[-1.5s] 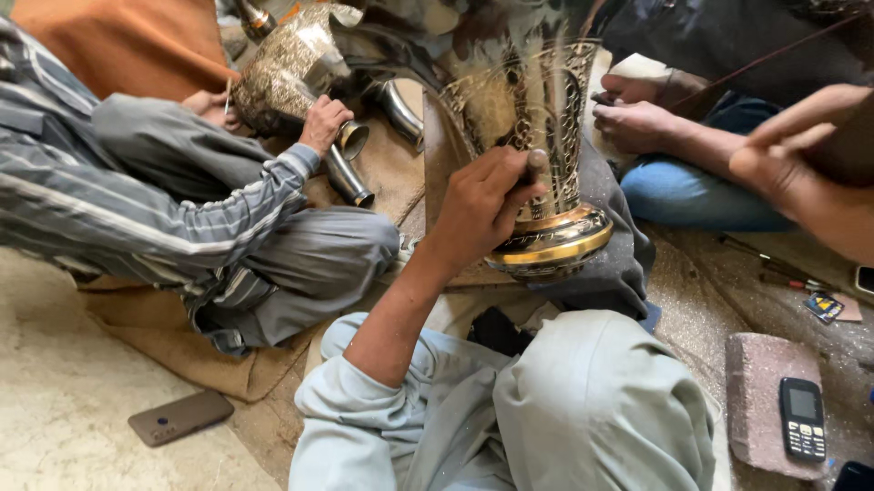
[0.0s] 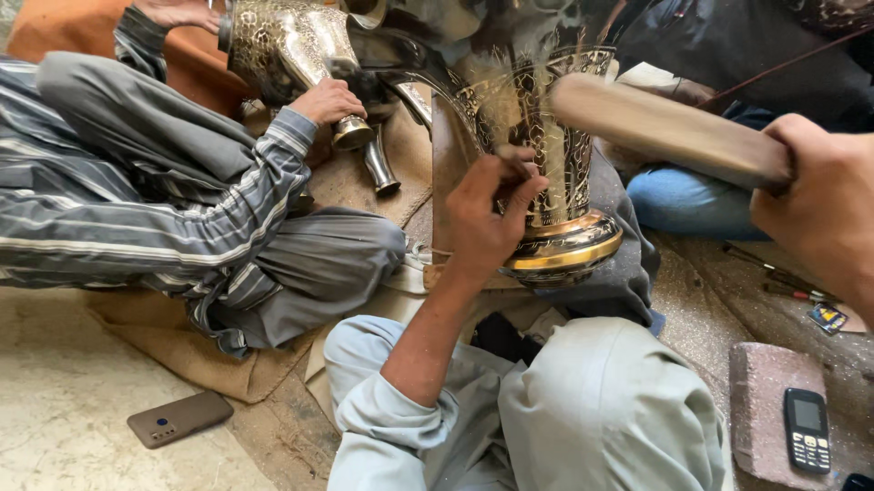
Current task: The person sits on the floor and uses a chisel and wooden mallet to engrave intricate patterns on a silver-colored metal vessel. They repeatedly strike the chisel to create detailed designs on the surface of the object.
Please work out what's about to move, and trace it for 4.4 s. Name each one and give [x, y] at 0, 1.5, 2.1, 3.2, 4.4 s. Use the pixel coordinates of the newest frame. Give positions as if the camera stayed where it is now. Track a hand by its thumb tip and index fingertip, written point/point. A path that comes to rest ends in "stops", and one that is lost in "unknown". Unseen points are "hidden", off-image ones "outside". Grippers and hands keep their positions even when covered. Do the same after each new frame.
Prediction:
wooden mallet stick: [683, 134] [651, 140] [641, 69] [683, 76] [622, 113]
small metal chisel: [527, 170] [525, 167] [521, 155] [474, 159] [536, 152]
left hand: [544, 175]/[528, 155] [543, 176]/[527, 166] [543, 177]/[527, 166] [509, 160]/[499, 152] [557, 177]/[537, 156]
right hand: [763, 185]/[760, 158] [781, 186]/[767, 155] [733, 144]/[715, 100] [710, 183]/[710, 158] [748, 176]/[740, 137]

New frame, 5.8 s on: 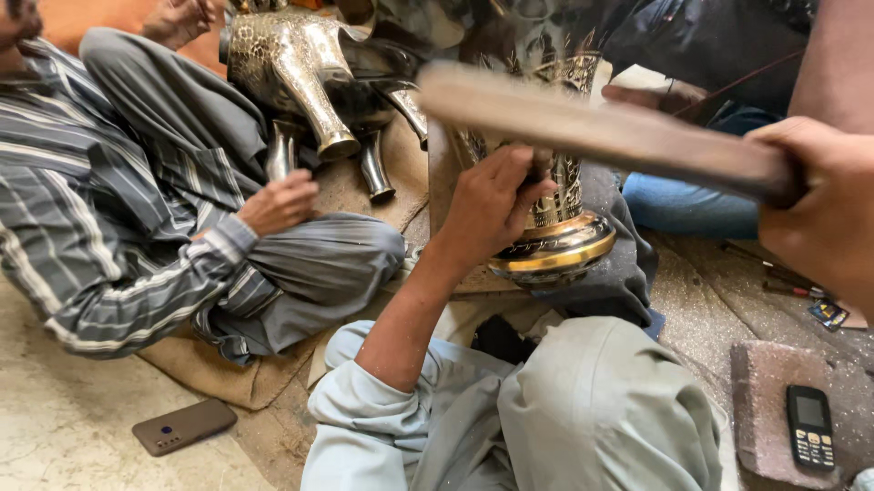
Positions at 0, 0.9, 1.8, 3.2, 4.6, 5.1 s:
wooden mallet stick: [621, 134] [700, 165] [770, 174] [535, 171] [530, 167] [518, 142]
small metal chisel: [539, 164] [485, 190] [508, 183] hidden hidden hidden
left hand: [552, 182]/[540, 157] [510, 184]/[497, 170] [532, 182]/[518, 165] [518, 184]/[514, 166] [526, 180]/[518, 165] [536, 181]/[521, 177]
right hand: [747, 181]/[738, 161] [807, 233]/[798, 208] [744, 313]/[765, 285] [656, 254]/[602, 180] [666, 234]/[607, 167] [666, 236]/[633, 163]

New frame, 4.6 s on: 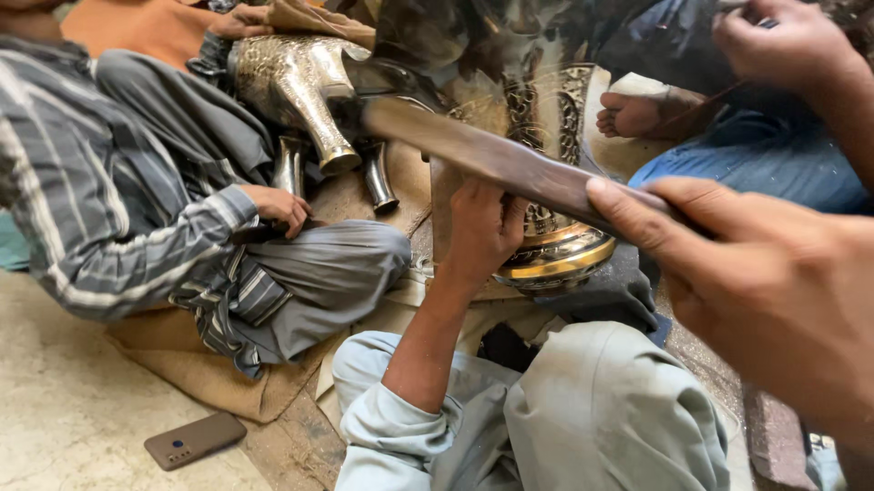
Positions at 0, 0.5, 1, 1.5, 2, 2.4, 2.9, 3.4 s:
wooden mallet stick: [533, 175] [520, 151] [543, 168] [599, 155] [550, 131] [610, 125] [821, 272] [669, 318]
small metal chisel: hidden hidden hidden [536, 177] [527, 177] [527, 184] [507, 194] [488, 254]
left hand: [529, 187]/[521, 172] [539, 188]/[524, 184] [535, 191]/[521, 180] [555, 193]/[542, 169] [549, 190]/[536, 177] [544, 192]/[531, 178] [526, 199]/[513, 179] [504, 260]/[494, 230]
right hand: [671, 237]/[609, 173] [671, 240]/[635, 168] [690, 257]/[658, 198] [672, 240]/[683, 182] [698, 264]/[690, 193] [718, 256]/[773, 199] [719, 323]/[729, 333] [678, 374]/[696, 355]

